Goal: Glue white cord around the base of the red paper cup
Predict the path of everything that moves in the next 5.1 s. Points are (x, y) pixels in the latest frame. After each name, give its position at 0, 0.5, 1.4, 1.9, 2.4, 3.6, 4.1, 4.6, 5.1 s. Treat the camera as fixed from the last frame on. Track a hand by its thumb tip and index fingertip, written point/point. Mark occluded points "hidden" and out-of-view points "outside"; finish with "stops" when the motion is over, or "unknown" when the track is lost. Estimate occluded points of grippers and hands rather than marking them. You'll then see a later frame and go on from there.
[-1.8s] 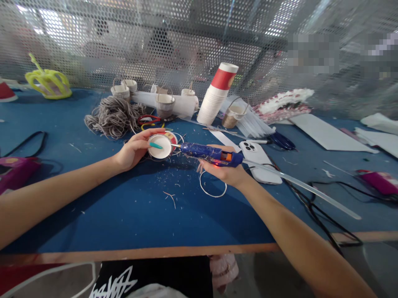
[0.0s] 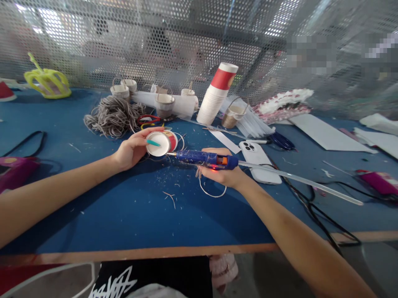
short red and white paper cup: (160, 143) (159, 137) (164, 139) (164, 138) (164, 138) (166, 149) (166, 144) (167, 148) (169, 148)
blue hot glue gun: (208, 160) (212, 156) (210, 153) (207, 150) stops
thin off-white cord: (163, 158) (169, 153) (180, 151) (179, 151) (171, 172) (176, 168) (178, 169) stops
left hand: (150, 142)/(164, 129) (151, 139)/(158, 125) (162, 153)/(162, 126) (160, 153)/(161, 126) (159, 152)/(160, 125) (165, 161)/(172, 137) (163, 157)/(163, 132) (165, 160)/(169, 138) (166, 166)/(173, 142)
right hand: (197, 167)/(204, 171) (199, 160)/(206, 166) (216, 160)/(210, 135) (202, 129)/(200, 129) (188, 138)/(179, 150) (195, 127)/(193, 146) (195, 131)/(198, 151) (191, 130)/(190, 146) (193, 134)/(193, 150)

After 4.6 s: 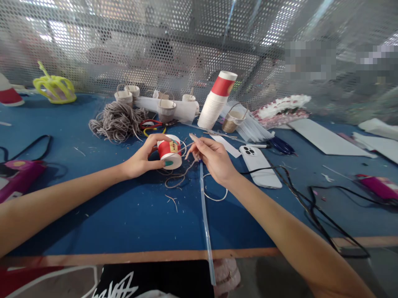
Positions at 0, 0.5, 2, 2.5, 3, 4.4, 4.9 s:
right hand: (193, 136)/(192, 151) (195, 139)/(195, 155) (194, 142)/(198, 160) (193, 143)/(196, 161) (189, 146)/(194, 163) (188, 153)/(192, 139) (180, 160)/(187, 141)

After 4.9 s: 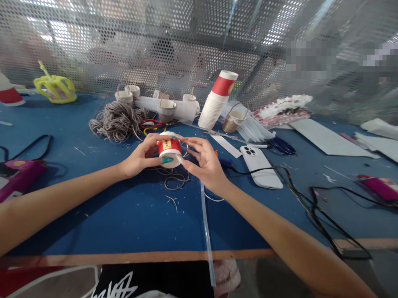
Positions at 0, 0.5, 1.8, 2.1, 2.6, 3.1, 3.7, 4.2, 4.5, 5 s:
left hand: (167, 161)/(171, 139) (167, 161)/(170, 140) (167, 163)/(172, 141) (167, 163)/(173, 141) (168, 164)/(175, 141) (167, 166)/(174, 143) (168, 166)/(173, 142) (163, 163)/(167, 133) (165, 165)/(170, 134) (172, 170)/(171, 133)
right hand: (180, 160)/(187, 141) (180, 158)/(189, 141) (176, 161)/(189, 143) (177, 161)/(187, 142) (178, 159)/(187, 143) (175, 162)/(185, 145) (172, 168)/(184, 144) (175, 170)/(185, 142) (175, 168)/(185, 141) (176, 175)/(177, 140)

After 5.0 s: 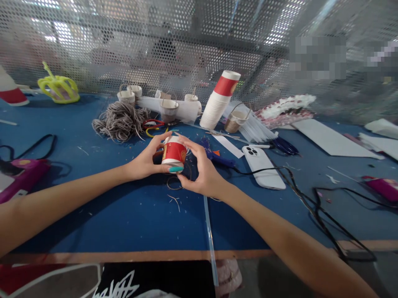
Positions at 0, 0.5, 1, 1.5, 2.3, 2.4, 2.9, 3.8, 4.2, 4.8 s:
short red and white paper cup: (174, 153) (175, 154) (175, 153) (178, 153) (173, 151) (173, 151) (169, 145) (170, 149) stops
blue hot glue gun: (215, 157) (215, 157) (215, 157) (215, 157) (215, 157) (215, 157) (211, 156) (219, 145) (216, 150) (215, 150)
left hand: (175, 170)/(173, 133) (174, 176)/(174, 130) (173, 169)/(174, 129) (173, 176)/(176, 131) (174, 169)/(173, 130) (174, 168)/(173, 129) (171, 161)/(166, 124) (170, 162)/(171, 127) stops
right hand: (179, 175)/(180, 140) (180, 176)/(179, 142) (180, 174)/(184, 141) (183, 168)/(188, 141) (178, 170)/(182, 143) (180, 170)/(182, 140) (217, 167)/(214, 153) (206, 157)/(209, 165) (201, 163)/(208, 170) (200, 163)/(208, 172)

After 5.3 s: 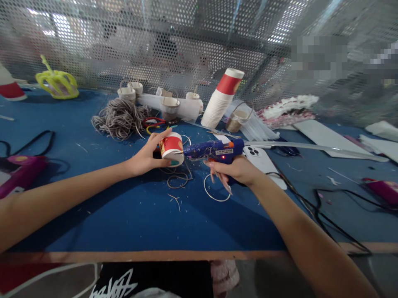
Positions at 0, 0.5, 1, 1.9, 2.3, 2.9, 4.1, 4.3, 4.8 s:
left hand: (172, 163)/(174, 128) (172, 163)/(175, 129) (172, 164)/(175, 128) (171, 163)/(171, 126) (171, 162)/(171, 127) (171, 160)/(170, 126) (169, 158)/(166, 125) stops
right hand: (201, 164)/(213, 173) (203, 164)/(213, 170) (204, 165)/(216, 173) (207, 164)/(216, 169) (207, 164)/(220, 172) (206, 163)/(222, 172) (210, 162)/(224, 172) stops

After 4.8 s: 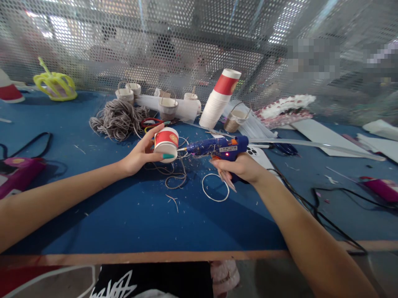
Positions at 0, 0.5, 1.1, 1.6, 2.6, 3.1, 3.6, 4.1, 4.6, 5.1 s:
blue hot glue gun: (221, 147) (226, 143) (224, 138) (210, 148) (200, 149) stops
thin off-white cord: (175, 174) (174, 172) (175, 166) (177, 167) (178, 164) (187, 165) (185, 168) stops
right hand: (208, 163)/(223, 173) (210, 160)/(226, 169) (213, 142)/(222, 144) (213, 154)/(215, 136) (172, 143)/(187, 135) (183, 139)/(207, 144) (180, 116)/(200, 136) (191, 129)/(206, 146) (189, 137)/(204, 152) (184, 140)/(199, 155)

